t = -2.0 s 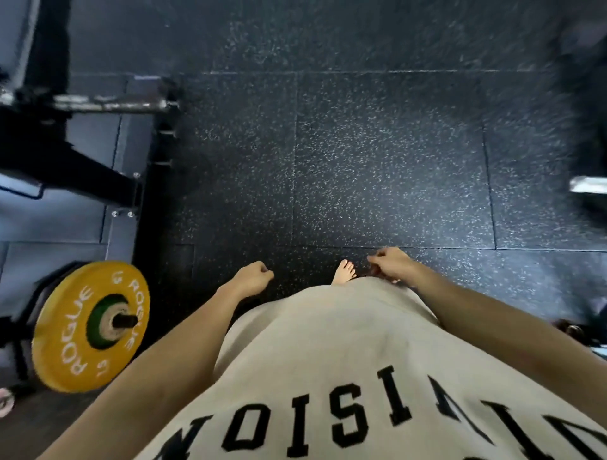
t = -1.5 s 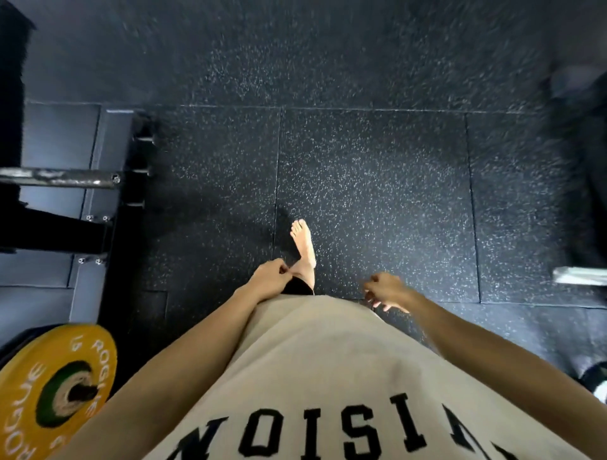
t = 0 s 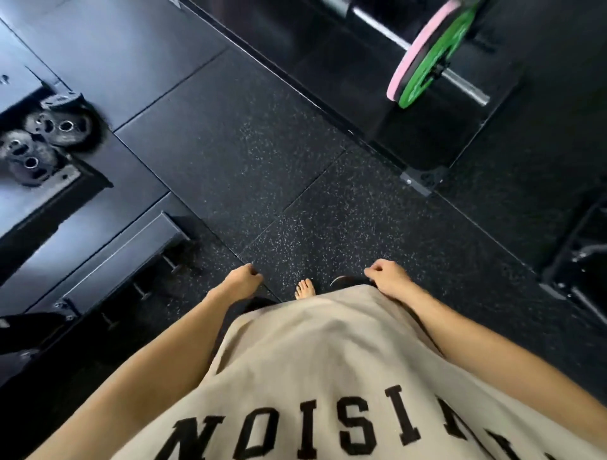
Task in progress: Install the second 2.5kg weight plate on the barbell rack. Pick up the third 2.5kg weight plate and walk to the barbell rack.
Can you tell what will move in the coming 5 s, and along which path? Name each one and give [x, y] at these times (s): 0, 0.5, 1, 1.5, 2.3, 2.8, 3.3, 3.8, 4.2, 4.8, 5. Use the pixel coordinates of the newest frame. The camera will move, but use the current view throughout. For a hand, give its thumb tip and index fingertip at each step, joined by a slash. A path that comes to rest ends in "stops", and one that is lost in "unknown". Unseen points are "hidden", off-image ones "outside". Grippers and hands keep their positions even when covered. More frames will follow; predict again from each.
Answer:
black 2.5kg Hammer Strength weight plate: [62, 100] [62, 100] [62, 100] [62, 100] [62, 100] [62, 100] [65, 100] [49, 86] outside outside outside
left hand: [258, 272]/[256, 275] [233, 182]/[230, 189] [158, 104]/[161, 113] [61, 54]/[66, 62] outside [20, 84]/[25, 87] [51, 102]/[54, 116] [40, 94]/[41, 99] outside outside outside
right hand: [364, 266]/[365, 271] [302, 135]/[306, 140] [202, 53]/[208, 56] [104, 2]/[110, 2] outside [45, 51]/[49, 54] [76, 93]/[85, 98] [60, 79]/[68, 83] outside outside outside

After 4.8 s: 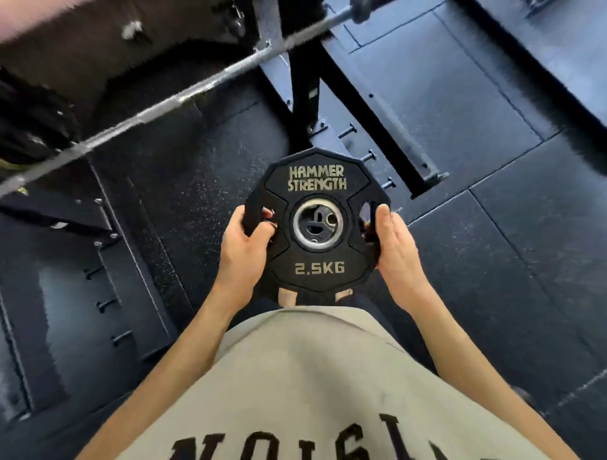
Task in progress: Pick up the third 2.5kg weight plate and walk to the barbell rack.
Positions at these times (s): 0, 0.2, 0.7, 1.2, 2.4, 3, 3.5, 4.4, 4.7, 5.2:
black 2.5kg Hammer Strength weight plate: [318, 224] [289, 245] outside outside outside outside outside outside outside outside
left hand: [269, 224]/[272, 214] [231, 273]/[230, 261] outside outside outside outside outside outside outside outside
right hand: [372, 202]/[361, 226] [339, 196]/[330, 226] outside outside outside outside outside outside outside outside

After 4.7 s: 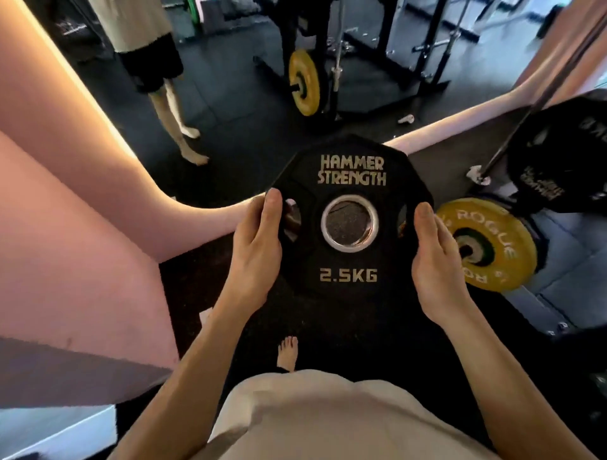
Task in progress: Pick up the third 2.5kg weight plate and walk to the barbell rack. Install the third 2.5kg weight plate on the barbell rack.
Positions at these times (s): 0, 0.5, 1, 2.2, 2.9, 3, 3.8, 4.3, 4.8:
black 2.5kg Hammer Strength weight plate: [349, 223] [456, 122] outside hidden hidden hidden hidden hidden hidden
left hand: [277, 189]/[299, 205] [417, 55]/[417, 89] outside unknown
right hand: [418, 204]/[390, 209] [555, 125]/[517, 137] outside unknown

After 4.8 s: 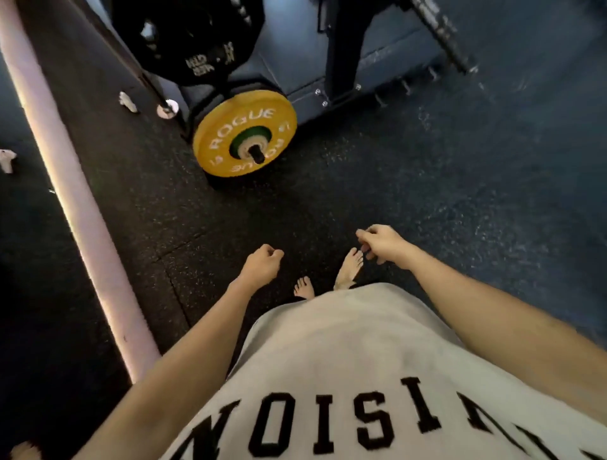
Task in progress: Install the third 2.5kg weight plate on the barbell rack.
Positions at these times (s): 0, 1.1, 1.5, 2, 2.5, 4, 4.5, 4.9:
left hand: [279, 251]/[278, 258] [559, 234]/[544, 234] outside outside outside outside outside outside
right hand: [358, 230]/[360, 242] outside outside outside outside outside outside outside

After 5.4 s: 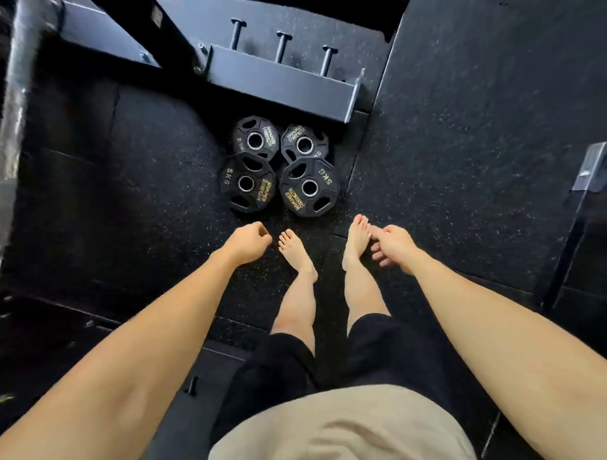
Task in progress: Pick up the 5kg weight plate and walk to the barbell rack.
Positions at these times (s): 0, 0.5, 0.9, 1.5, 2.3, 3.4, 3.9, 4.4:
black 5kg Hammer Strength weight plate: [309, 187] [309, 187] [310, 190] [310, 187] [256, 248] outside outside outside
left hand: [269, 236]/[266, 238] [286, 173]/[281, 170] [292, 175]/[286, 170] [284, 191]/[283, 180] [184, 285]/[166, 291] outside outside outside
right hand: [370, 224]/[373, 237] [330, 205]/[331, 215] [322, 206]/[330, 213] [334, 190]/[343, 192] [336, 215]/[337, 206] outside outside outside

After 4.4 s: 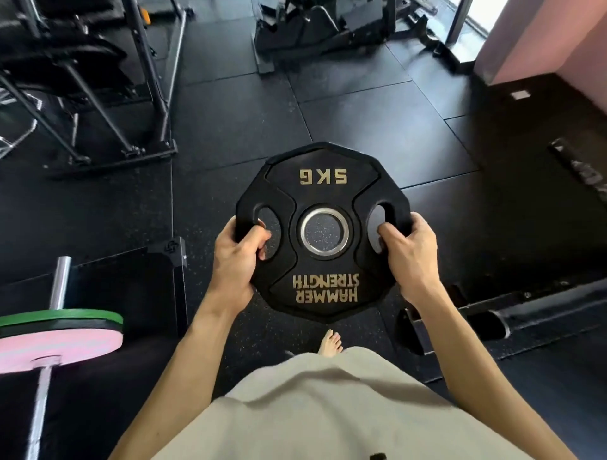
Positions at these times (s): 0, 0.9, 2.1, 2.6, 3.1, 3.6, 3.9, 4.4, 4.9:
black 5kg Hammer Strength weight plate: [323, 231] [332, 31] outside outside outside outside outside outside outside
left hand: [268, 232]/[260, 234] [304, 23]/[302, 16] outside outside outside outside outside outside outside
right hand: [384, 225]/[385, 220] [369, 37]/[370, 37] outside outside outside outside outside outside outside

